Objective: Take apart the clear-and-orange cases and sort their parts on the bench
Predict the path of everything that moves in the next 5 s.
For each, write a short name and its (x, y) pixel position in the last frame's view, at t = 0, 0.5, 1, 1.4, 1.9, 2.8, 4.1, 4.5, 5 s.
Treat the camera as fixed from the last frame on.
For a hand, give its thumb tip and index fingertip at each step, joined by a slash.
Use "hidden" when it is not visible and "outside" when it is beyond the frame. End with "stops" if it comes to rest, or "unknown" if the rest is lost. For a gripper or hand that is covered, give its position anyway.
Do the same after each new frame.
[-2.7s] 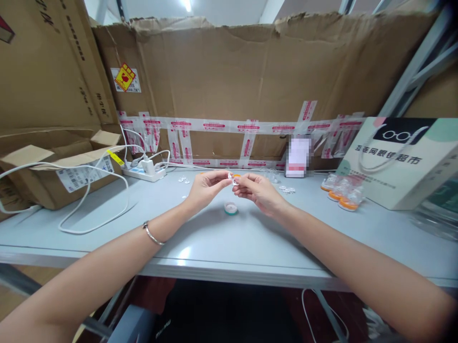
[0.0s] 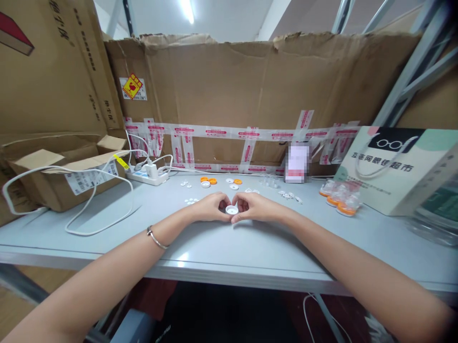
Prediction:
white round cap insert: (232, 210) (232, 210) (236, 189) (225, 189) (224, 190) (217, 184) stops
left hand: (235, 221)/(232, 209) (232, 221)/(233, 212) (231, 220)/(234, 213) (231, 220)/(234, 213) (225, 196)/(226, 192) (228, 205)/(227, 206) (198, 193)/(203, 195) (183, 195)/(185, 196) (185, 196)/(190, 198)
right hand: (234, 223)/(235, 210) (234, 218)/(236, 213) (234, 194)/(235, 191) (224, 194)/(225, 190) (235, 195)/(235, 193) (233, 219)/(232, 210) (229, 217)/(234, 211) (229, 218)/(234, 211) (232, 224)/(231, 210)

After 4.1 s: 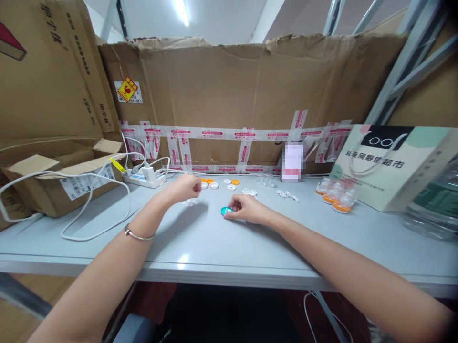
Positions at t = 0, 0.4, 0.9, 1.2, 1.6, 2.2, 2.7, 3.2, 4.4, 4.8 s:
left hand: (195, 194)/(199, 197) (179, 197)/(182, 197) (182, 198)/(187, 200) (207, 198)/(208, 201) (229, 216)/(228, 213) (225, 220)/(225, 212) (226, 222)/(227, 213) (226, 223)/(227, 214) (228, 204)/(227, 203) (212, 196)/(212, 198)
right hand: (226, 217)/(231, 211) (226, 218)/(231, 211) (229, 225)/(228, 211) (230, 220)/(225, 211) (227, 222)/(226, 213) (227, 214)/(226, 212) (229, 216)/(227, 215) (228, 218)/(229, 215) (228, 204)/(228, 204) (227, 202)/(228, 201)

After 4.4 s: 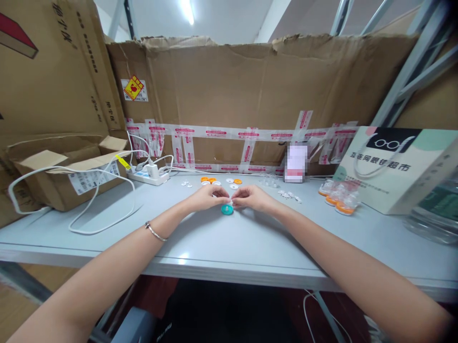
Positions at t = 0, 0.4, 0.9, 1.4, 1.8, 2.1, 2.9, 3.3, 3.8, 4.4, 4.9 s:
teal round cap: (227, 210) (227, 210) (227, 210) (226, 209) (228, 210) (228, 209) (229, 209) (227, 209) (228, 209) (227, 209) (246, 178)
left hand: (231, 202)/(230, 201) (215, 194)/(216, 196) (195, 203)/(198, 205) (218, 202)/(219, 202) (229, 209)/(225, 207) (229, 208)/(222, 207) (228, 206)/(221, 208) (207, 193)/(207, 195) (171, 191)/(173, 192) (181, 183)/(177, 185) (210, 190)/(212, 193)
right hand: (232, 203)/(231, 202) (230, 201)/(231, 199) (230, 204)/(232, 203) (228, 216)/(225, 207) (228, 216)/(227, 208) (228, 216)/(227, 208) (227, 216)/(229, 209) (228, 216)/(227, 207) (228, 216)/(227, 208) (228, 216)/(227, 207) (246, 182)/(247, 177)

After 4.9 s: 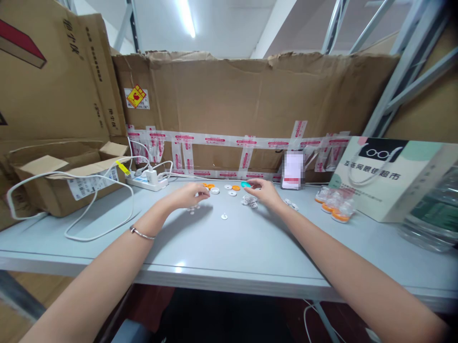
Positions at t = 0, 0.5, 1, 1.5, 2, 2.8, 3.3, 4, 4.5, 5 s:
small white gear wheel: (224, 216) (224, 216) (224, 216) (224, 216) (208, 187) hidden hidden hidden hidden hidden
orange round cap: (340, 216) (340, 216) (340, 216) (340, 216) (340, 216) (340, 216) (340, 216) (279, 222) (231, 216) (229, 213)
clear plastic case cup: (345, 205) (345, 205) (345, 205) (345, 205) (345, 205) (345, 205) (345, 205) (280, 210) (233, 205) (231, 203)
left hand: (209, 196)/(211, 200) (212, 206)/(214, 208) (216, 208)/(217, 210) (225, 209)/(230, 209) (204, 191)/(208, 192) (186, 190)/(188, 187) (188, 186)/(188, 186) (196, 181)/(195, 183) (216, 196)/(215, 199) (232, 221)/(226, 212)
right hand: (245, 188)/(246, 184) (245, 192)/(246, 190) (243, 193)/(244, 193) (244, 186)/(244, 187) (250, 184)/(249, 185) (250, 183)/(249, 185) (323, 183)/(338, 188) (274, 212)/(275, 208) (229, 202)/(231, 204) (224, 208)/(227, 203)

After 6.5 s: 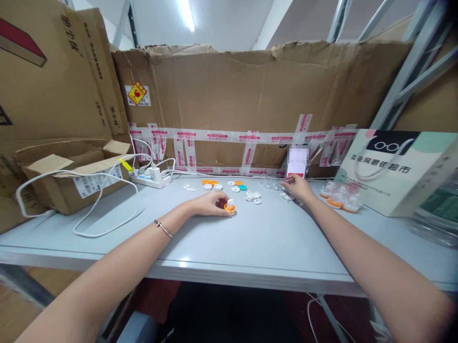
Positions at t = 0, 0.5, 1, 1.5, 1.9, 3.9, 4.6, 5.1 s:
white lens basket holder: (230, 203) (232, 204) (234, 207) (232, 205) (231, 203) (239, 196) (236, 198) (229, 196)
right hand: (281, 183)/(285, 181) (271, 171)/(272, 171) (233, 211)/(233, 213) (232, 208)/(232, 212) (229, 203)/(236, 209) (235, 199)/(232, 197) (233, 202)/(235, 198) (232, 200)/(232, 201)

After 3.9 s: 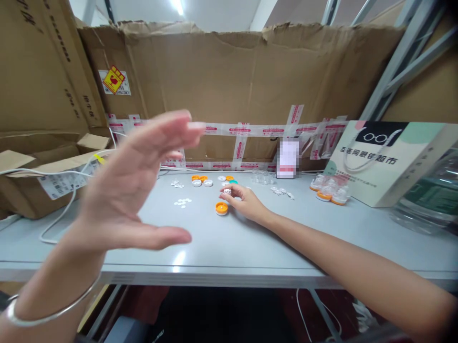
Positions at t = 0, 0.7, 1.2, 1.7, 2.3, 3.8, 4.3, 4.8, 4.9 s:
white lens basket holder: (227, 192) (224, 194) (216, 193) (218, 193) (218, 195) (223, 202) stops
right hand: (223, 196)/(220, 193) (220, 199)/(223, 194) (219, 197)/(219, 198) (219, 197)/(219, 200) (221, 195)/(219, 196) (223, 201)/(224, 203) (222, 194)/(224, 194) (221, 200)/(225, 198) (222, 199)/(226, 199)

